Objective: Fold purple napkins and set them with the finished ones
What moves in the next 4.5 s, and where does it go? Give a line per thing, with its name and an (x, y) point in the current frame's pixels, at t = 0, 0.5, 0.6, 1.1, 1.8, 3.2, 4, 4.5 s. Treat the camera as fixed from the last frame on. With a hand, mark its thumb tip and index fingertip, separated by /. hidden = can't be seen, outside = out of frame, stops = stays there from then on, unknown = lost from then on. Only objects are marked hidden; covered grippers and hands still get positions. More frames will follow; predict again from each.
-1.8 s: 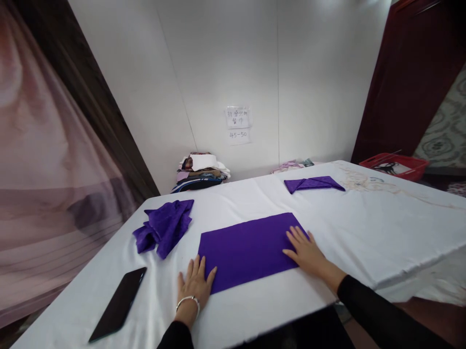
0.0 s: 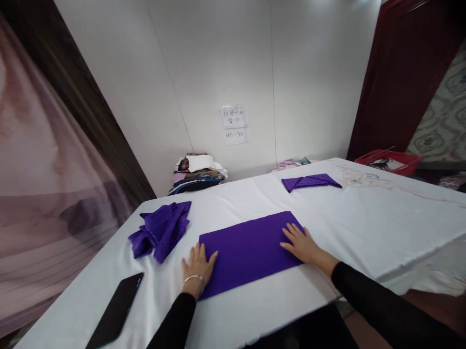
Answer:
purple cloth napkin: (250, 250) (250, 250) (250, 250) (250, 250) (250, 250) (250, 250) (255, 249) (247, 234)
left hand: (216, 253)/(205, 244) (227, 239)/(219, 230) (220, 238)/(212, 230) (225, 238)/(213, 231) (209, 252)/(199, 245) (205, 248)/(199, 243) (214, 239)/(212, 238) (225, 228)/(219, 219)
right hand: (279, 244)/(280, 229) (251, 233)/(252, 222) (264, 225)/(265, 215) (272, 222)/(276, 213) (287, 227)/(291, 217) (279, 229)/(280, 218) (282, 219)/(280, 220) (249, 218)/(246, 210)

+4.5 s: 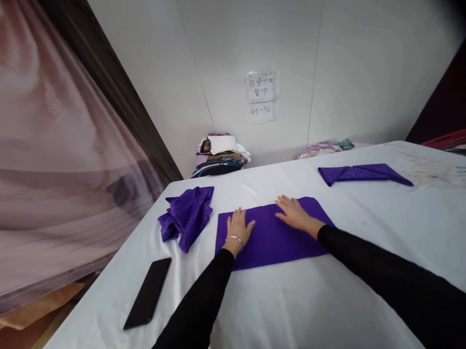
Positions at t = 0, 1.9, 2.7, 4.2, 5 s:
left hand: (251, 222)/(244, 211) (215, 218)/(213, 216) (240, 224)/(232, 215) (249, 254)/(239, 238) (226, 239)/(216, 231)
right hand: (279, 215)/(275, 204) (320, 200)/(320, 201) (275, 219)/(276, 207) (292, 248)/(292, 228) (287, 240)/(285, 222)

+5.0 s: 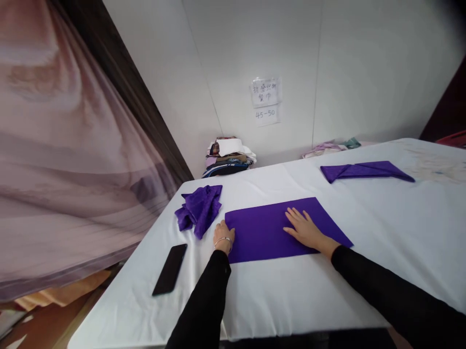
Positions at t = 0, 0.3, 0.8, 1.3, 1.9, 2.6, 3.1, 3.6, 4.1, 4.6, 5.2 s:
purple cloth napkin: (280, 230) (278, 228) (284, 230) (282, 224) (280, 230) (276, 215) (282, 223) (286, 246) (317, 238) (321, 239) (326, 240)
left hand: (232, 228)/(224, 222) (229, 230)/(225, 231) (241, 223)/(239, 209) (236, 245)/(237, 244) (236, 217)/(237, 207) (226, 205)/(227, 204) (222, 247)/(231, 247) (217, 270)/(228, 262) (320, 240)/(331, 239) (305, 257)/(307, 248) (313, 266)/(308, 249)
right hand: (286, 229)/(285, 214) (283, 229)/(283, 216) (303, 203)/(297, 197) (281, 255)/(269, 240) (303, 204)/(295, 198) (315, 190)/(314, 191) (357, 224)/(348, 225) (347, 274)/(330, 261) (333, 235)/(312, 235) (339, 250)/(329, 237) (351, 243)/(337, 230)

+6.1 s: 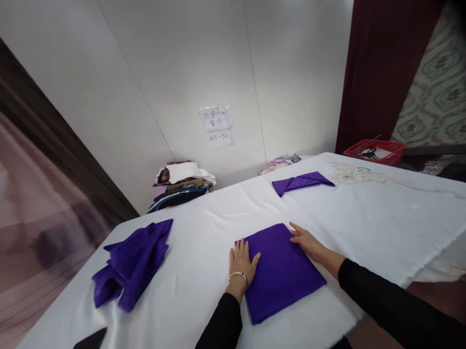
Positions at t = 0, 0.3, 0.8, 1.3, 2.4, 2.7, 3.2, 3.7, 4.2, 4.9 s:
left hand: (258, 252)/(248, 241) (254, 254)/(244, 244) (267, 269)/(255, 253) (249, 266)/(238, 253) (218, 296)/(217, 275) (222, 292)/(216, 274) (251, 291)/(254, 286) (255, 290)/(259, 287) (257, 298)/(254, 283) (221, 296)/(213, 275)
right hand: (291, 240)/(289, 222) (290, 239)/(288, 222) (286, 267)/(278, 247) (298, 303)/(284, 276) (205, 345)/(209, 292) (235, 319)/(232, 281) (277, 271)/(268, 255) (276, 271)/(267, 255) (268, 281)/(260, 263) (264, 315)/(252, 285)

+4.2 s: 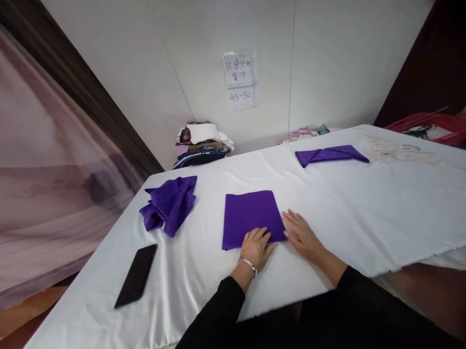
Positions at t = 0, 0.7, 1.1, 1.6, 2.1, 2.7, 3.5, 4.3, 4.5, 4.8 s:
left hand: (273, 244)/(271, 234) (242, 238)/(235, 223) (247, 244)/(242, 226) stops
right hand: (285, 234)/(278, 219) (278, 256)/(269, 235) (232, 253)/(222, 232) (215, 220)/(210, 209) (213, 196)/(215, 190) (207, 208)/(205, 199) (242, 195)/(243, 187) (245, 215)/(244, 201) stops

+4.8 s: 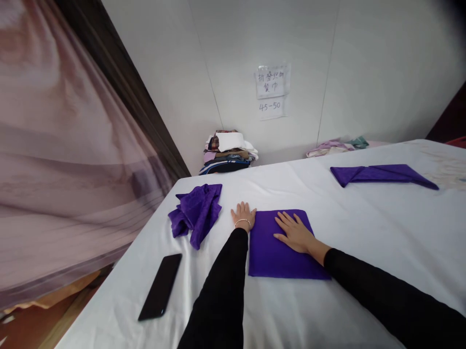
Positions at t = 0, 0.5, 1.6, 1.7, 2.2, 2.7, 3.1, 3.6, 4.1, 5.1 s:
left hand: (255, 209)/(247, 204) (254, 248)/(246, 236) (256, 281)/(260, 276) (256, 283)/(261, 276) (259, 288)/(260, 272) (260, 288)/(259, 272) (256, 284)/(259, 271) (256, 279)/(260, 268) (267, 267)/(273, 264) (259, 272)/(249, 253)
right hand: (275, 235)/(273, 218) (268, 242)/(268, 224) (257, 273)/(248, 253) (254, 271)/(246, 250) (250, 230)/(246, 217) (249, 216)/(250, 207) (261, 282)/(252, 255) (304, 252)/(297, 234) (314, 293)/(299, 265) (307, 333)/(286, 292)

